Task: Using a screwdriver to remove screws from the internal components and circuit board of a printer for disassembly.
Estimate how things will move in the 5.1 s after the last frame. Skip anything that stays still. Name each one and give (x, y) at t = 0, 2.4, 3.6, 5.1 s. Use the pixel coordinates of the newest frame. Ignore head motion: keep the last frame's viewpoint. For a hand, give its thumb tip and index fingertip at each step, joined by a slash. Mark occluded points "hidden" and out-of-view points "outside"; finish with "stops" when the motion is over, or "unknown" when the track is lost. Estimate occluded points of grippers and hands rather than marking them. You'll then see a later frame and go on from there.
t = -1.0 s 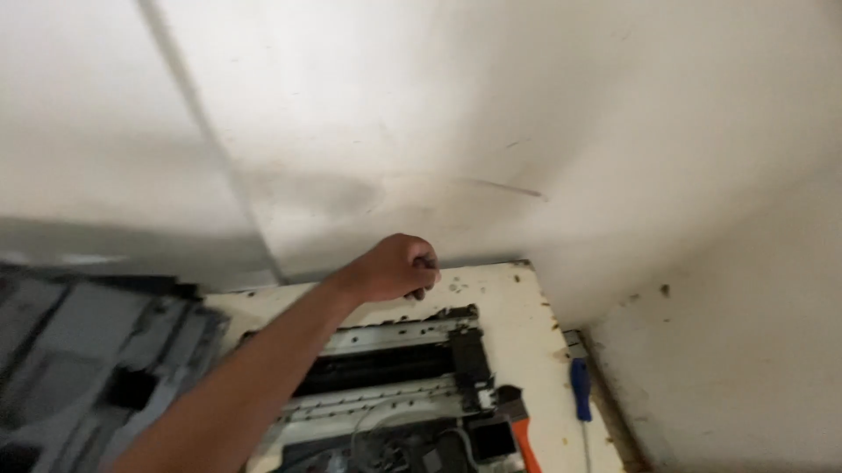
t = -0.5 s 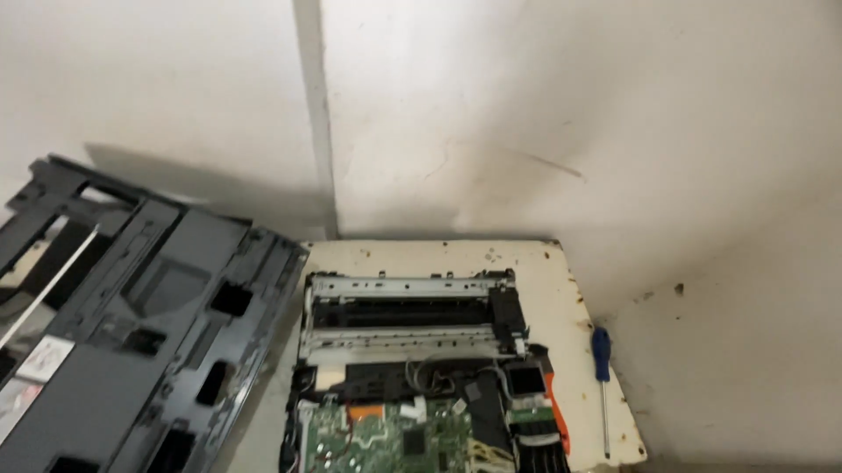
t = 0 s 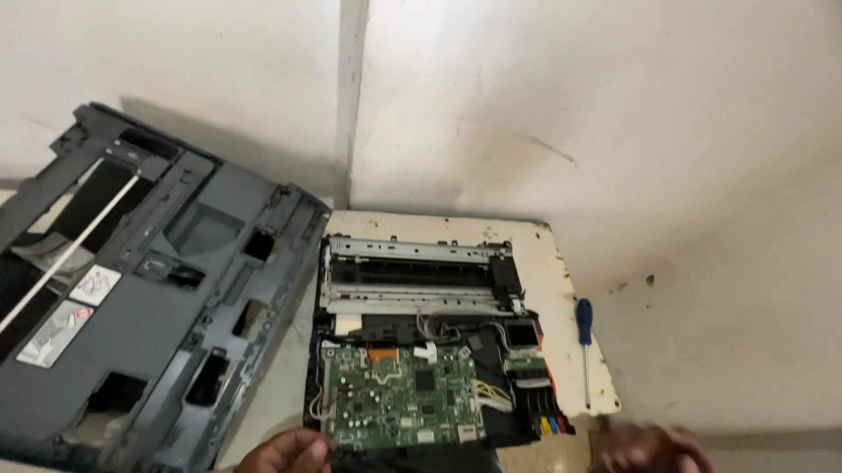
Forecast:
red and black screwdriver: hidden (624, 395) (564, 461) (446, 360)
left hand: (311, 440)/(331, 437) outside outside/(274, 442) (353, 456)/(342, 445)
right hand: (678, 443)/(655, 472) (597, 392)/(599, 366) (542, 455)/(559, 408) (471, 336)/(484, 321)

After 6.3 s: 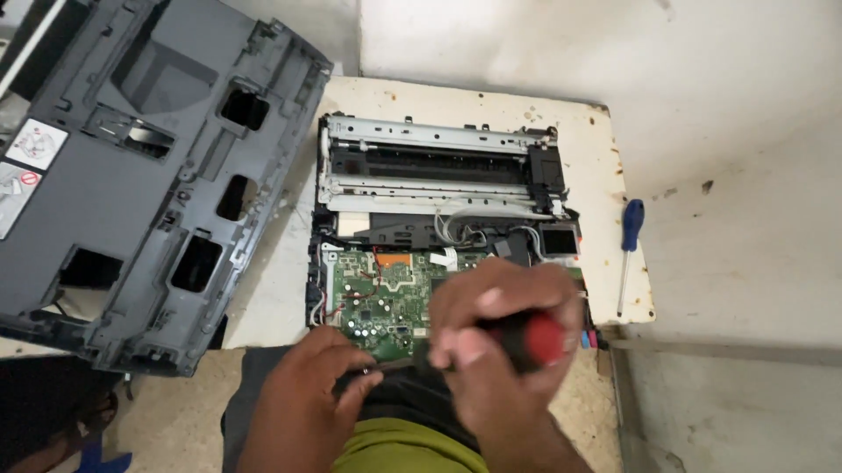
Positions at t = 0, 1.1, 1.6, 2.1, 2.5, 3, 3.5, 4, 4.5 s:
red and black screwdriver: (489, 347) (403, 295) (379, 318) (403, 348) (382, 369) (369, 353) (361, 365) (379, 366) (379, 371)
left hand: (377, 377)/(367, 362) (343, 377)/(373, 352) (340, 372)/(375, 343) (402, 369)/(408, 350) (384, 392)/(396, 341) (386, 384)/(412, 307) (372, 406)/(415, 304) (386, 396)/(403, 335) (388, 395)/(392, 352)
right hand: (448, 328)/(487, 315) (354, 295)/(366, 284) (356, 327)/(349, 305) (345, 368)/(420, 332) (337, 419)/(435, 375) (373, 425)/(358, 345) (368, 414)/(392, 359) (326, 423)/(419, 374) (375, 431)/(379, 364)

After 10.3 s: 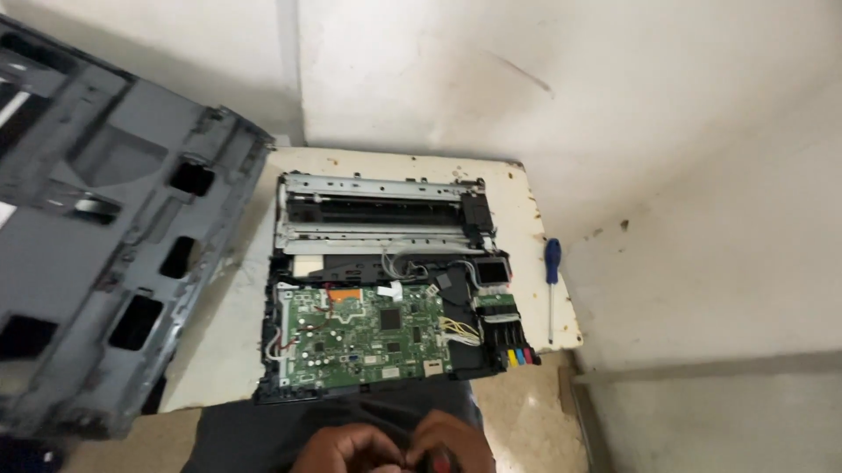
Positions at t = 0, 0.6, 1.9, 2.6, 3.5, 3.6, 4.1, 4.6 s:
red and black screwdriver: (441, 461) (575, 433) (501, 421) (506, 419) (494, 421) (492, 423) (383, 361) (296, 238)
small metal screw: hidden hidden (379, 426) (388, 425) (378, 428) (381, 430) (332, 365) hidden
left hand: (403, 460)/(403, 461) (313, 418)/(321, 373) (380, 430)/(379, 419) (388, 428)/(389, 423) (381, 434)/(379, 425) (383, 435)/(382, 426) (337, 376)/(331, 370) (267, 322)/(291, 300)
right hand: (428, 457)/(405, 468) (631, 423)/(589, 414) (563, 432)/(575, 397) (560, 428)/(575, 397) (550, 429)/(559, 395) (546, 431)/(555, 394) (397, 371)/(396, 318) (282, 250)/(279, 217)

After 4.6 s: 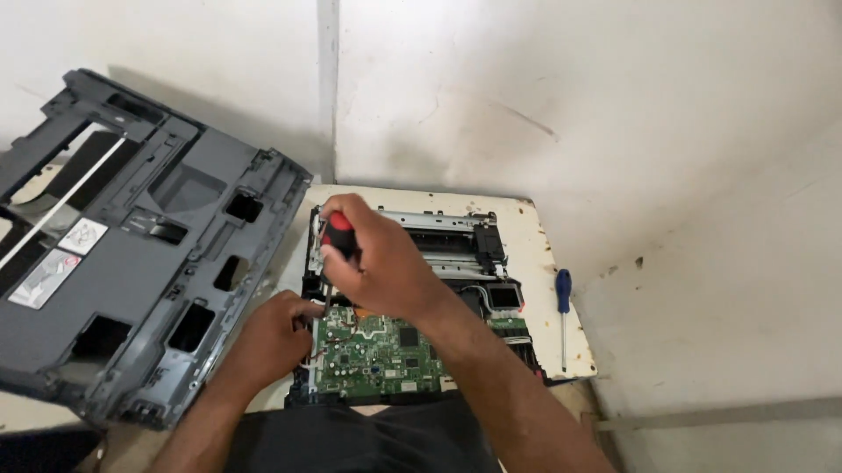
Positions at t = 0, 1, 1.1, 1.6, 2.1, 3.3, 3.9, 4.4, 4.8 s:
red and black screwdriver: (337, 246) (324, 248) (322, 247) (320, 258) (321, 266) (331, 273) (330, 260) (311, 261) (304, 258)
left hand: (302, 331)/(322, 313) (302, 323)/(319, 319) (302, 321)/(319, 317) (322, 284)/(318, 249) (333, 279)/(338, 250) (338, 287)/(350, 264) (347, 299)/(346, 252) (326, 303)/(320, 286) (299, 299)/(293, 297)
right hand: (325, 255)/(324, 229) (308, 261)/(307, 236) (308, 260)/(307, 232) (289, 254)/(324, 250) (312, 283)/(307, 238) (344, 282)/(316, 271) (304, 282)/(350, 263) (289, 274)/(322, 273) (315, 264)/(330, 250)

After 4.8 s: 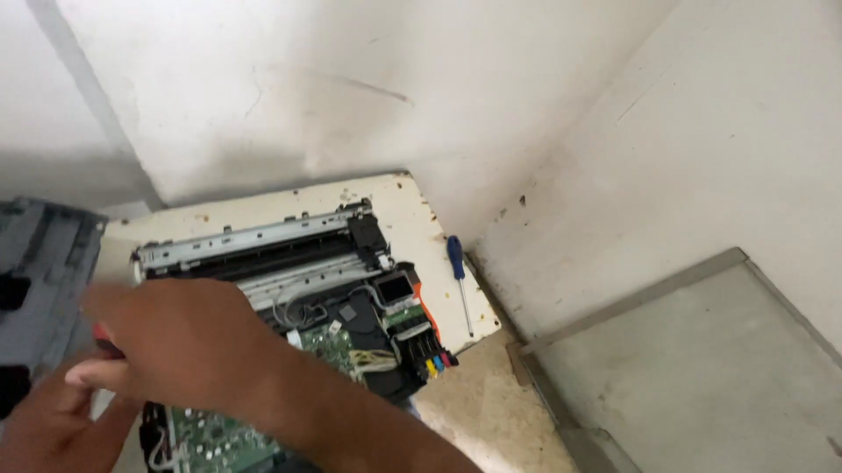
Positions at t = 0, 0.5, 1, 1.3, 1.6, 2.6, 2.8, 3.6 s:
red and black screwdriver: (105, 342) (112, 343) (120, 344) (116, 368) (123, 356) (539, 416) (508, 402) (469, 367)
left hand: (136, 379)/(128, 378) (151, 382)/(131, 366) (167, 383)/(158, 339) (164, 367)/(176, 331) (153, 373)/(165, 354) (167, 390)/(168, 445) (173, 398)/(172, 416) (170, 394)/(172, 425)
right hand: (81, 376)/(116, 338) (82, 371)/(111, 344) (58, 384)/(99, 336) (89, 397)/(60, 347) (88, 392)/(100, 339) (522, 445)/(522, 423) (486, 416)/(495, 404) (454, 381)/(459, 363)

